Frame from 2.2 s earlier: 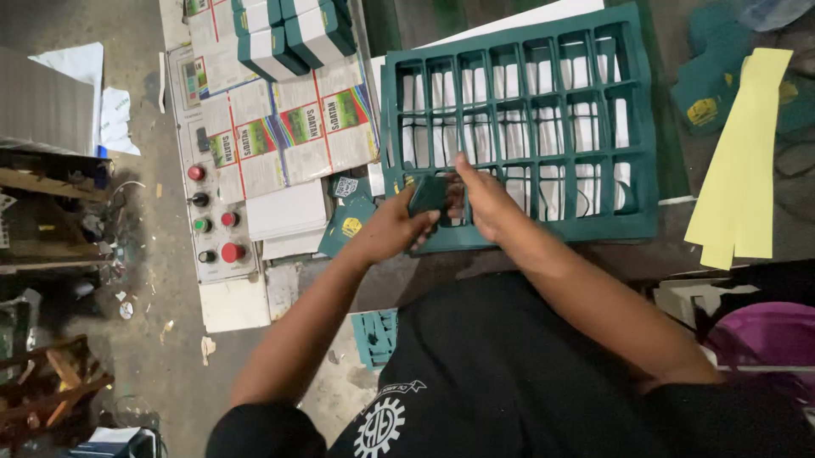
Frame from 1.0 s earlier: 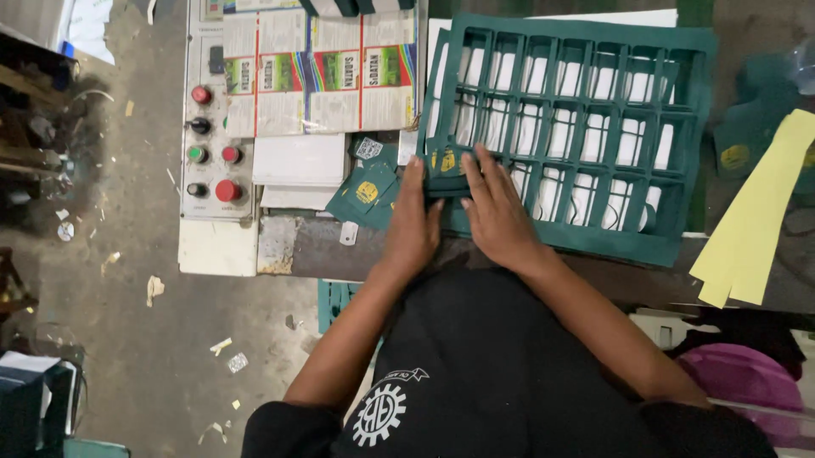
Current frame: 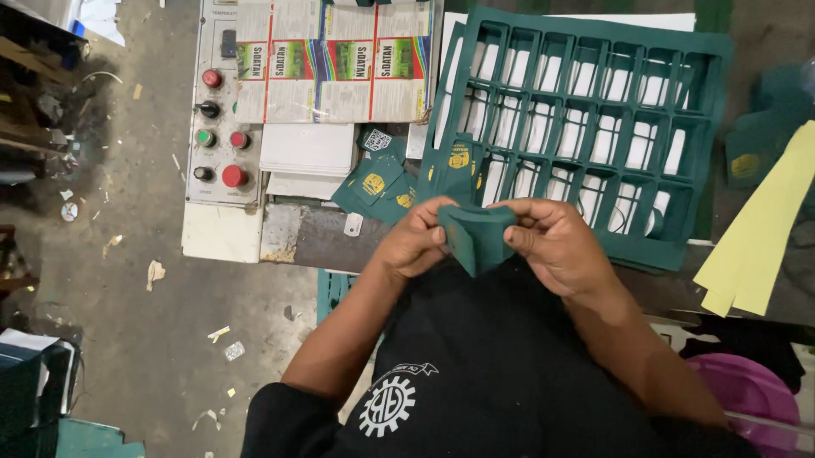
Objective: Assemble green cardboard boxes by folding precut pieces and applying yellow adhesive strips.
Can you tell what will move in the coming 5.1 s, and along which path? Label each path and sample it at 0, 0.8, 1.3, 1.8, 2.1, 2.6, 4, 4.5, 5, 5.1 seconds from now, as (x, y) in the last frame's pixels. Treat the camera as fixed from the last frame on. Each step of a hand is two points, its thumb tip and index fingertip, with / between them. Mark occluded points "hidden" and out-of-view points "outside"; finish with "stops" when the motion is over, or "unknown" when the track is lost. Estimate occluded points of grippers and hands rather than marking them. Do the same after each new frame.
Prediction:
stack of green cards with yellow logo: (476, 235) (466, 242) (494, 205) (504, 218) (521, 225) (539, 231) (459, 202) (468, 197) (486, 221) (497, 207)
left hand: (443, 231)/(458, 213) (456, 220)/(466, 219) (472, 213)/(470, 197) (481, 230)/(487, 226) (482, 230)/(494, 225) (491, 229)/(510, 232) (442, 211)/(438, 183) (467, 213)/(456, 182) (473, 230)/(484, 205) (488, 226)/(482, 181)
right hand: (507, 233)/(491, 212) (507, 229)/(484, 215) (519, 206)/(521, 167) (562, 209)/(511, 181) (546, 207)/(503, 188) (547, 207)/(503, 190) (488, 208)/(480, 183) (489, 221)/(486, 196) (496, 232)/(493, 207) (512, 217)/(510, 194)

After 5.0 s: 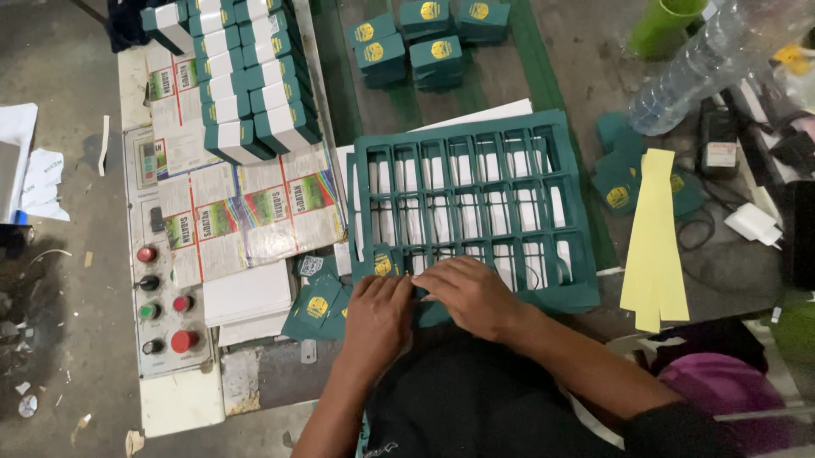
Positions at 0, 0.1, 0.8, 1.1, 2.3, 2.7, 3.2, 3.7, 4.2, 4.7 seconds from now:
stack of green cards with yellow logo: (416, 291) (421, 277) (486, 12) (478, 25) hidden hidden hidden hidden hidden hidden
stack of green die-cut grid sheets: (469, 214) (469, 214) (469, 214) (469, 214) (463, 240) (468, 246) (456, 255) stops
stack of green cards with yellow logo: (383, 263) (383, 263) (383, 263) (383, 263) (371, 297) (373, 302) (370, 316) (381, 322) (387, 323) (386, 327)
left hand: (408, 303)/(410, 278) (416, 296)/(396, 260) (341, 332)/(315, 319) (337, 335)/(314, 325) (366, 307)/(351, 295) (376, 301)/(363, 290) (384, 319)/(352, 300) (382, 313)/(381, 313) (388, 309)/(387, 323) (385, 304)/(382, 311)
right hand: (428, 298)/(417, 277) (437, 281)/(427, 263) outside/(503, 1) (497, 9)/(507, 6) (425, 298)/(419, 283) (416, 293)/(409, 283) (410, 298)/(410, 296) (412, 307)/(405, 296) (412, 285)/(406, 292) (416, 287)/(418, 303)

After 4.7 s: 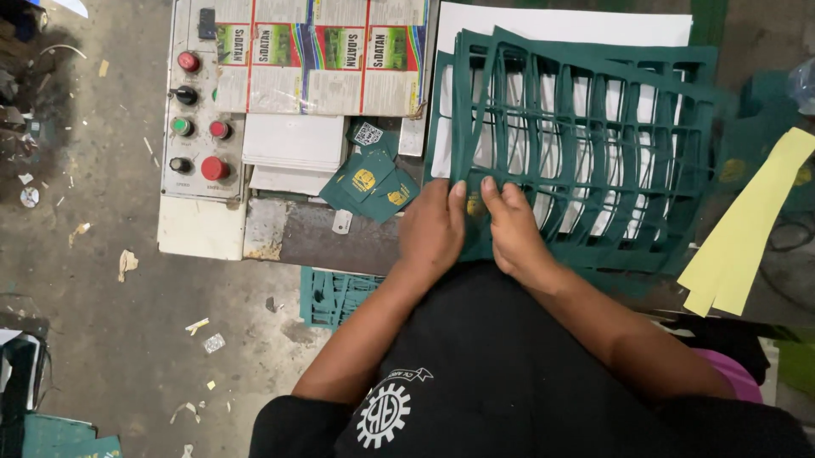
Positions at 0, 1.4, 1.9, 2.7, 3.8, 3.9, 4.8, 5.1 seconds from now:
stack of green die-cut grid sheets: (581, 155) (587, 144) (595, 143) (597, 149) (576, 159) (578, 161) (583, 170) (581, 171)
stack of green cards with yellow logo: (475, 206) (480, 191) (484, 194) (475, 213) (473, 214) (476, 216) (497, 247) (493, 252)
left hand: (462, 186)/(451, 193) (458, 177)/(454, 191) (457, 181)/(457, 185) (451, 168)/(464, 199) (487, 228)/(465, 192) (489, 230)/(466, 191) (485, 267)/(481, 244) (487, 267)/(482, 244)
right hand: (488, 182)/(483, 198) (500, 166)/(479, 169) (500, 164)/(478, 173) (498, 180)/(475, 198) (487, 194)/(469, 199) (489, 193)/(473, 197) (498, 185)/(469, 198) (493, 187)/(472, 209)

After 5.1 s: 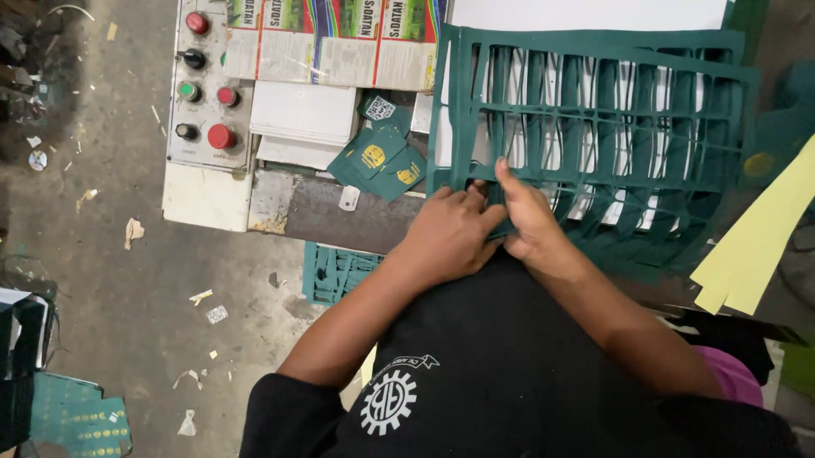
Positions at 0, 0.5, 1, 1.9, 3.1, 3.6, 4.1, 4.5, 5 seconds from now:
stack of green die-cut grid sheets: (599, 146) (591, 153) (615, 159) (664, 114) (631, 140) (624, 147) (625, 150) (622, 151) (631, 145)
stack of green cards with yellow logo: (500, 229) (474, 238) (393, 205) (362, 198) (365, 205) stops
green card with yellow logo: hidden hidden hidden (459, 193) (454, 194) (458, 187) (353, 193) (359, 199) (359, 199)
left hand: (493, 244)/(490, 220) (486, 244)/(481, 221) (381, 182)/(378, 174) (373, 185)/(328, 170) (460, 190)/(449, 150) (456, 185)/(450, 185) (345, 192)/(339, 193) (355, 190)/(315, 184) (479, 207)/(464, 196)
right hand: (504, 161)/(481, 183) (507, 165)/(483, 189) (522, 163)/(494, 184) (632, 116)/(593, 144) (513, 177)/(508, 175) (509, 179)/(504, 178) (520, 181)/(514, 177) (514, 184)/(509, 180) (542, 183)/(528, 188)

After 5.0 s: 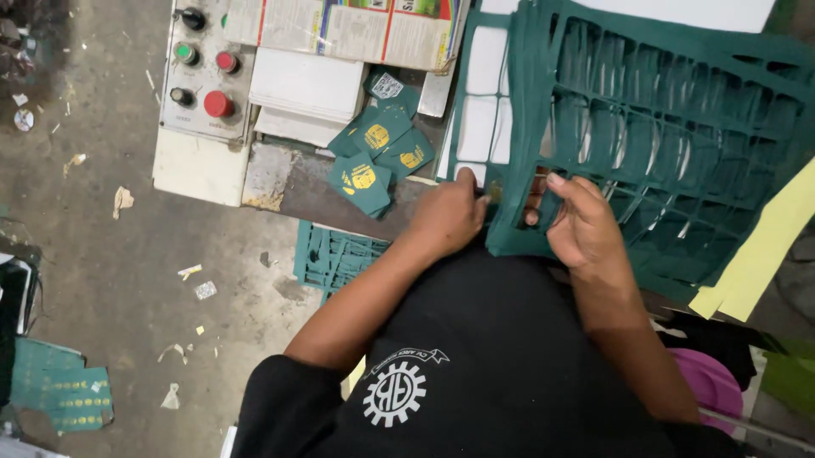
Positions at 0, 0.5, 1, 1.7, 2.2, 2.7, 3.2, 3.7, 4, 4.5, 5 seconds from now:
stack of green die-cut grid sheets: (649, 142) (635, 151) (631, 151) (638, 152) (641, 142) (641, 142) (641, 142) (641, 142) (641, 142) (641, 142) (649, 122)
green card with yellow logo: hidden (481, 194) (480, 190) (463, 192) (518, 174) (543, 162) outside outside outside stops
left hand: (486, 199)/(471, 187) (472, 194)/(474, 190) (478, 206)/(478, 178) (440, 191)/(437, 171) (485, 180)/(487, 157) (507, 170)/(500, 154) (463, 178)/(459, 168) (432, 170)/(428, 160) (441, 168)/(434, 159) (477, 184)/(462, 161) (475, 174)/(453, 150)
right hand: (555, 179)/(540, 182) (541, 181)/(519, 174) (530, 180)/(512, 175) (520, 190)/(517, 187) (558, 211)/(553, 183) (520, 189)/(515, 176) outside outside outside (800, 170)/outside (763, 183)/(773, 175)

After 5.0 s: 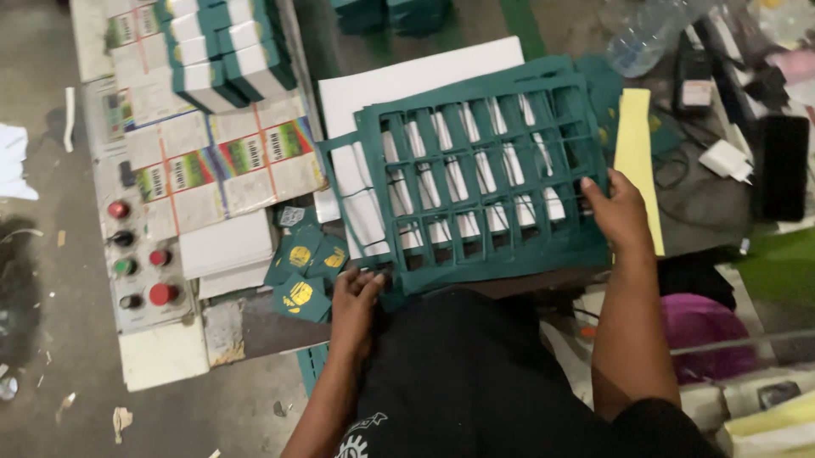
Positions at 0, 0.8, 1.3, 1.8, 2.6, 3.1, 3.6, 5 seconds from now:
stack of green die-cut grid sheets: (481, 181) (525, 178) (391, 253) (265, 390) outside (325, 400) stops
left hand: (377, 275)/(358, 264) (420, 283)/(420, 284) outside/(263, 446) outside outside outside (288, 451)/outside (229, 384)/(228, 390)
right hand: (586, 183)/(594, 173) (636, 165)/(641, 170) unknown

